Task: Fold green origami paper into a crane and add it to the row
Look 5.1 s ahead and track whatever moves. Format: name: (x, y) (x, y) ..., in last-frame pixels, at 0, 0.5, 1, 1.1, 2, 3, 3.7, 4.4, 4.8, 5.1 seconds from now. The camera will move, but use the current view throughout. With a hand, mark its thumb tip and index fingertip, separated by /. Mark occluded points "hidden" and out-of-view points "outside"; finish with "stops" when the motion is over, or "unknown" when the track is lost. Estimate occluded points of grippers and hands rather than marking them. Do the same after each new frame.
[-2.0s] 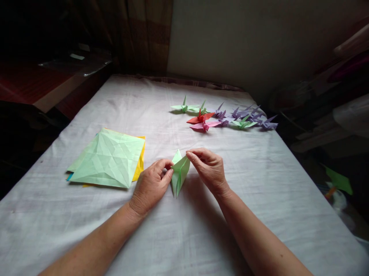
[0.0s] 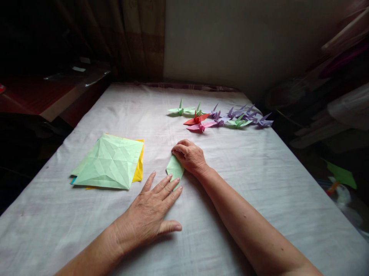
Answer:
folded light green origami paper: (175, 169) (173, 168) (171, 168) (172, 169) (169, 170) (168, 171) (176, 170) (170, 171) (174, 173) (176, 175)
left hand: (182, 230)/(183, 191) (166, 200)/(168, 185) (165, 199)/(168, 184) (165, 199)/(168, 182) (168, 210)/(162, 180) (166, 210)/(159, 182) (179, 181)/(177, 162) (168, 202)/(164, 179) (168, 190)/(169, 178) (168, 190)/(173, 179)
right hand: (174, 150)/(172, 151) (187, 156)/(185, 148) (179, 179)/(176, 160) (180, 179)/(177, 160) (178, 179)/(177, 159) (177, 176)/(176, 159) (177, 177)/(176, 159) (177, 178)/(176, 159) (181, 181)/(175, 172) (183, 180)/(176, 176)

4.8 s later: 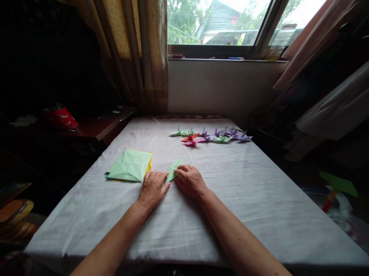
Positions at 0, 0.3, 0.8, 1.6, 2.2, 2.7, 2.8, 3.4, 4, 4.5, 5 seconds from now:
folded light green origami paper: (172, 172) (174, 173) (175, 174) (173, 174) (173, 178) stops
left hand: (168, 183)/(169, 176) (167, 182)/(171, 176) (168, 179)/(174, 172) (165, 180)/(173, 172) (166, 181)/(167, 182) (171, 187)/(170, 187) (171, 187)/(170, 187) (168, 183)/(166, 185) stops
right hand: (177, 177)/(173, 172) (179, 177)/(174, 175) (184, 177)/(179, 173) (180, 178)/(175, 173) (180, 183)/(176, 177) (177, 185)/(175, 184) (176, 185)/(175, 185) (177, 181)/(177, 184) (178, 182)/(177, 183) (171, 181)/(176, 182) (179, 182)/(178, 178)

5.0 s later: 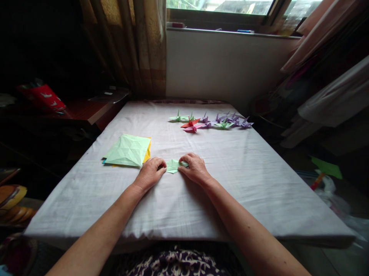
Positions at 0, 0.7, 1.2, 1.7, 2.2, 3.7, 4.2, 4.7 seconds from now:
left hand: (164, 169)/(164, 170) (166, 176)/(171, 170) (177, 173)/(173, 165) (167, 171)/(180, 165) (175, 171)/(174, 171) (171, 168)/(173, 166) (173, 167)/(172, 165) (169, 167)/(173, 164)
right hand: (179, 167)/(179, 163) (182, 168)/(179, 164) (182, 172)/(180, 174) (182, 171)/(177, 164) stops

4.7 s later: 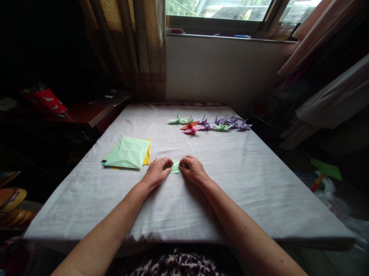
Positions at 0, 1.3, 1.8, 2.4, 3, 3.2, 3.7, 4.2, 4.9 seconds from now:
left hand: (169, 169)/(172, 166) (174, 174)/(175, 169) (171, 165)/(173, 168) (168, 169)/(170, 164) (171, 176)/(174, 173) (172, 175)/(172, 174) (169, 172)/(170, 172) (169, 171)/(170, 171) (165, 172)/(173, 170)
right hand: (180, 166)/(179, 167) (176, 167)/(175, 167) (178, 164)/(176, 164) (177, 166)/(176, 166) (176, 179)/(174, 175) (176, 176)/(176, 174) (176, 170)/(178, 171) (174, 170)/(177, 170) (181, 169)/(178, 170)

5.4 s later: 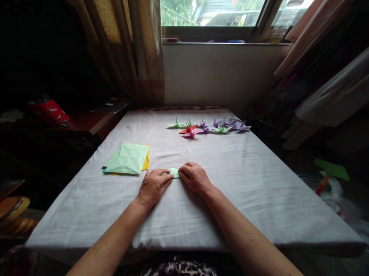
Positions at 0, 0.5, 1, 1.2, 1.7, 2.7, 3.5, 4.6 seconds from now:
left hand: (171, 179)/(174, 177) (174, 180)/(170, 176) (173, 181)/(170, 176) (162, 179)/(170, 176) (168, 177)/(172, 174) (167, 175)/(168, 175) (165, 174)/(168, 173) (163, 174)/(169, 165)
right hand: (180, 172)/(179, 174) (180, 174)/(178, 175) (183, 172)/(179, 168) (181, 175)/(175, 168) (175, 176)/(174, 176) (175, 174)/(174, 175) (170, 173)/(174, 173) (167, 183)/(167, 168)

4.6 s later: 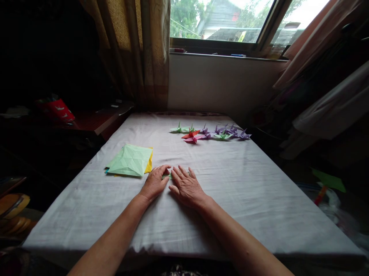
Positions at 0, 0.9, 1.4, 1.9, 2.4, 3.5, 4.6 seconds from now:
folded light green origami paper: (170, 176) (176, 175) (176, 176) (174, 175) (173, 173) (172, 172) (170, 166)
left hand: (166, 177)/(172, 169) (171, 185)/(176, 177) (172, 179)/(173, 180) (172, 176)/(173, 176) (171, 175)/(172, 175) (168, 173)/(172, 170) (165, 168)/(166, 169)
right hand: (170, 187)/(170, 171) (175, 186)/(177, 172) (176, 186)/(176, 172) (176, 177)/(174, 177) (177, 173)/(175, 176) (177, 170)/(175, 170) (184, 162)/(184, 154)

